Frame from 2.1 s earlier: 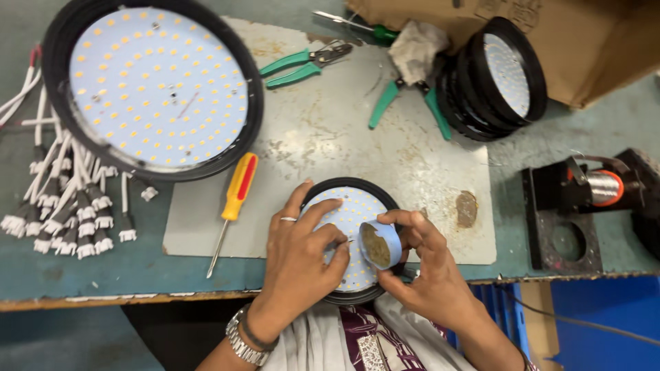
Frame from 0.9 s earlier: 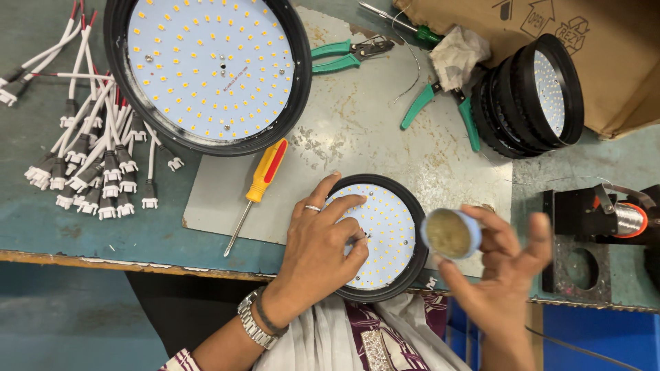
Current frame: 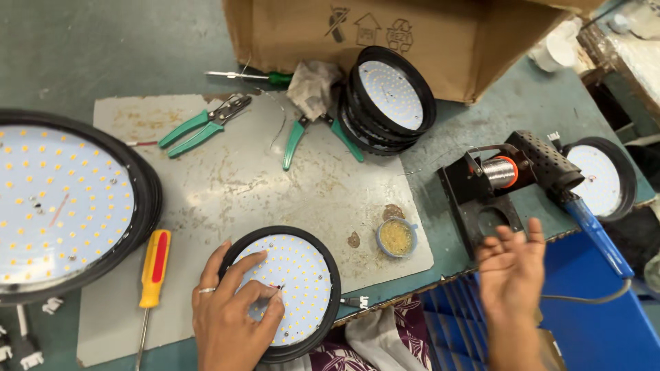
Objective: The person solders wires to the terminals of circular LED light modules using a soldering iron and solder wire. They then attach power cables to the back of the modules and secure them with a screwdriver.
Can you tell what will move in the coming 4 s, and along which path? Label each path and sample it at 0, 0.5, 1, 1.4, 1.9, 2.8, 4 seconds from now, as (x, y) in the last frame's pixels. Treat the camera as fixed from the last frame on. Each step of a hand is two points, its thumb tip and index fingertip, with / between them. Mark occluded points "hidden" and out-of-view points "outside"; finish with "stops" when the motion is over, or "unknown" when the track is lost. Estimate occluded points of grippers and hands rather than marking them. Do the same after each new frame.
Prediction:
round black LED module with attached cable: (278, 293) (281, 297) (287, 292) (288, 288) (288, 287) (288, 286) (297, 297)
blue-handled soldering iron: (584, 214) (594, 225) (537, 306) (414, 297) (396, 302) (411, 278) (352, 282)
left hand: (278, 296)/(272, 297) (276, 306)/(271, 307) (279, 300)/(276, 303) (277, 297)/(274, 298) (276, 295)/(274, 298) (277, 292)/(274, 293) (287, 296)/(298, 275)
right hand: (519, 234)/(532, 220) (594, 209)/(593, 198) (511, 296)/(509, 282) (385, 284)/(385, 272) (362, 287)/(362, 276) (386, 268)/(386, 254) (350, 286)/(334, 267)

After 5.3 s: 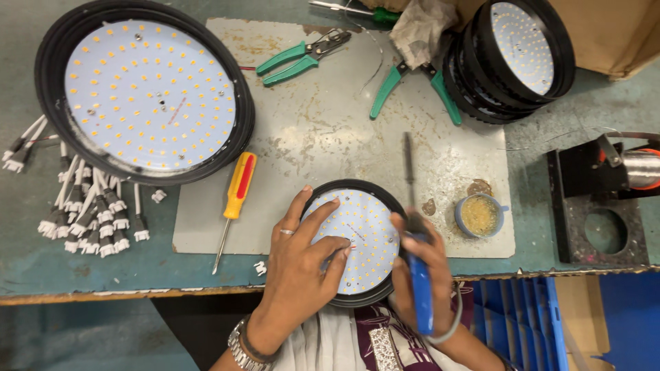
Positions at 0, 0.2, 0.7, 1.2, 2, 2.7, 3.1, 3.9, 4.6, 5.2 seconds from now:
round black LED module with attached cable: (350, 242) (346, 242) (337, 240) (317, 235) (327, 234) (336, 243) (331, 242) (337, 246) (341, 238) (338, 235)
small blue cup of flux: (478, 215) (478, 215) (423, 229) (369, 241) (465, 216) (421, 191) (427, 197) stops
blue-handled soldering iron: (417, 253) (517, 249) (486, 231) (386, 233) (518, 229) (489, 192) (633, 264) (636, 196) (588, 248) (475, 259)
left hand: (343, 253)/(345, 247) (336, 254)/(336, 248) (334, 250)/(333, 245) (337, 245)/(333, 242) (337, 244)/(335, 244) (333, 250)/(328, 247) (325, 252)/(318, 249) (330, 256)/(327, 253) (339, 246)/(334, 246) (339, 245)/(334, 246)
right hand: (399, 258)/(408, 241) (440, 253)/(497, 242) (411, 254)/(473, 230) (369, 262)/(384, 237) (445, 241)/(520, 224) (414, 215)/(478, 177) (606, 269)/(636, 237) (616, 169)/(610, 178) (586, 232)/(579, 235) (447, 245)/(448, 236)

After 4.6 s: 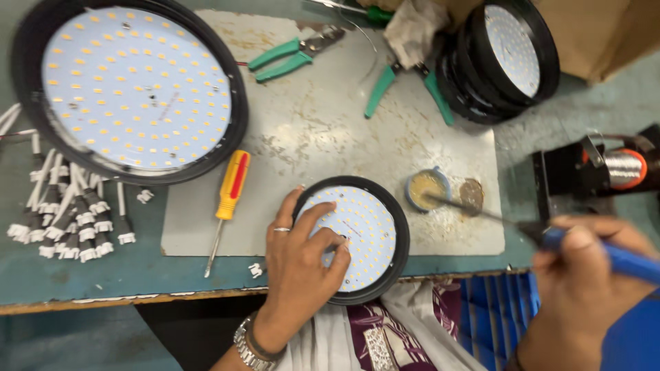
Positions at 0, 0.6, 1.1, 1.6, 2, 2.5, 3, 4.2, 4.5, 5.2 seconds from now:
round black LED module with attached cable: (349, 239) (345, 236) (345, 236) (349, 239) (335, 251) outside outside outside outside hidden
round black LED module: (516, 49) (516, 49) (516, 49) (516, 49) (516, 49) (516, 49) (516, 49) (514, 62) (578, 23) (18, 333)
blue-handled soldering iron: (583, 245) (478, 258) (489, 256) (526, 263) (647, 340) hidden hidden outside outside hidden
left hand: (341, 246)/(336, 247) (341, 245)/(336, 246) (340, 245)/(337, 247) (339, 247)/(336, 249) (292, 217)/(284, 193) (593, 275)/(595, 266) outside (532, 125)/(529, 105) (593, 44)/(570, 43) (78, 305)/(5, 299)
right hand: (577, 230)/(570, 233) (447, 244)/(447, 235) (459, 240)/(459, 232) (499, 243)/(496, 237) (651, 333)/(618, 314) outside unknown

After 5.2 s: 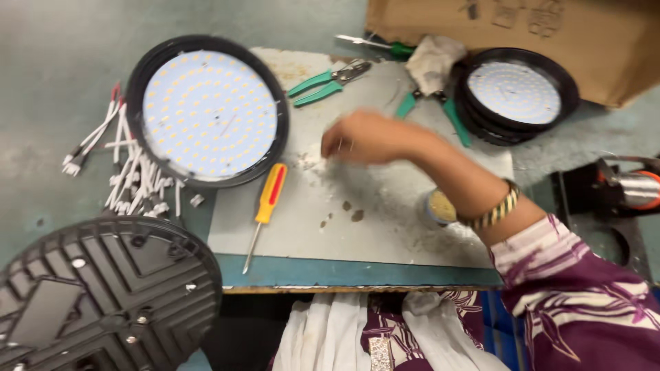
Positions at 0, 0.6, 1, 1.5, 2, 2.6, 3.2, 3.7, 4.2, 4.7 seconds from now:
round black LED module: (103, 304) (200, 288) (286, 287) (323, 296) (329, 303) (343, 301) (319, 298) (380, 225) (376, 198) outside
yellow and red screwdriver: (265, 211) (348, 169) (447, 277) (413, 320) (410, 316) (420, 309) (397, 295) (440, 255) (435, 261) (347, 189)
left hand: (147, 286)/(99, 274) (210, 345)/(182, 318) (290, 332)/(281, 309) (332, 344)/(328, 330) (343, 352)/(336, 351) (357, 362)/(342, 363) (327, 355)/(323, 337) (356, 299)/(383, 260) (363, 274)/(360, 250) outside
right hand: (342, 153)/(325, 151) (362, 200)/(344, 171) (441, 297)/(427, 259) (421, 350)/(388, 316) (427, 345)/(384, 311) (427, 347)/(390, 311) (395, 335)/(369, 306) (430, 290)/(426, 268) (439, 258)/(407, 254) (322, 222)/(299, 201)

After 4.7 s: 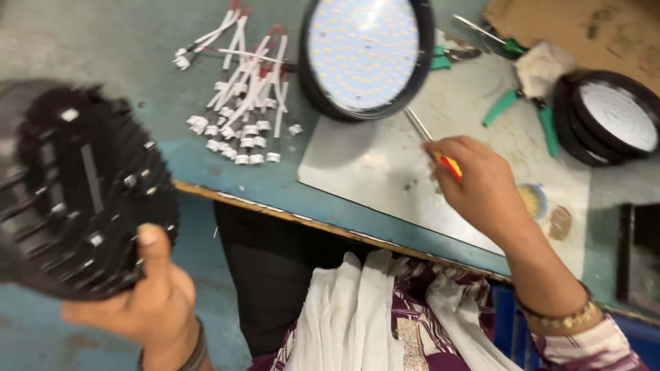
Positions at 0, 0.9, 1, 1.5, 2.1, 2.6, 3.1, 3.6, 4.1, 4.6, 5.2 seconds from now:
round black LED module: (77, 191) (86, 186) (92, 184) (89, 188) (35, 213) (24, 228) (80, 206) (212, 165) (335, 189) (401, 202) (399, 220)
bunch of white connector cables: (239, 108) (225, 105) (218, 103) (218, 108) (192, 127) (174, 116) (318, 223) outside (629, 237) (656, 221) outside
left hand: (155, 227)/(100, 232) (137, 216)/(120, 209) (139, 214)/(124, 206) (133, 215)/(119, 209) (87, 232)/(60, 228) (61, 244)/(26, 247) (237, 184)/(232, 164) (293, 139)/(309, 117) (319, 233)/(347, 227) (397, 245)/(396, 223) (397, 259)/(393, 238)
right hand: (426, 175)/(412, 149) (232, 45)/(185, 0) (223, 45)/(173, 2) (241, 87)/(159, 59) (201, 105)/(152, 102) (193, 108)/(162, 97) (326, 232)/(278, 209) (620, 220)/(586, 209) (597, 234)/(563, 231) (622, 237)/(610, 214) (543, 173)/(545, 163)

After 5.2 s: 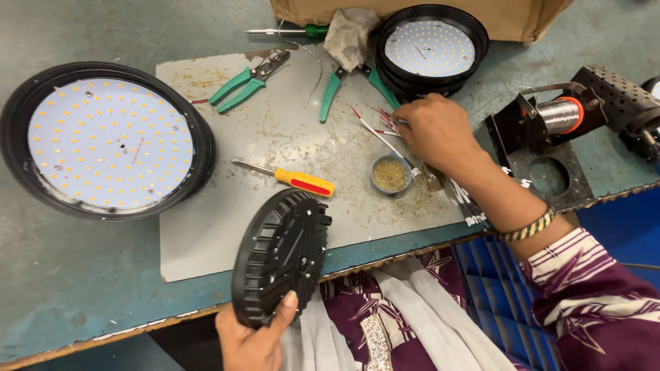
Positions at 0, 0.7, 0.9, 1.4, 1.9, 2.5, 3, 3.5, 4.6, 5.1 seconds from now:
round black LED module: (282, 258) (304, 220) (299, 225) (305, 233) (306, 237) (303, 243) (309, 248) (379, 248) (369, 242) (349, 259)
single white connector cable with red leads: hidden (437, 84) (387, 215) (362, 234) (359, 245) (356, 249) (357, 252) hidden (366, 234) (343, 249)
left hand: (293, 299)/(285, 277) (314, 253)/(313, 242) (310, 260)/(309, 252) (318, 269)/(316, 268) (320, 274)/(318, 270) (316, 279)/(314, 280) (323, 288)/(316, 284) (386, 302)/(397, 283) (378, 298)/(396, 267) (346, 302)/(369, 270)
right hand: (401, 130)/(398, 120) (426, 88)/(427, 82) (386, 209)/(380, 201) (351, 239)/(346, 230) (344, 249)/(342, 244) (337, 251)/(335, 253) (341, 255)/(339, 259) (388, 252)/(378, 249) (383, 244)/(365, 224) (366, 271)/(358, 239)

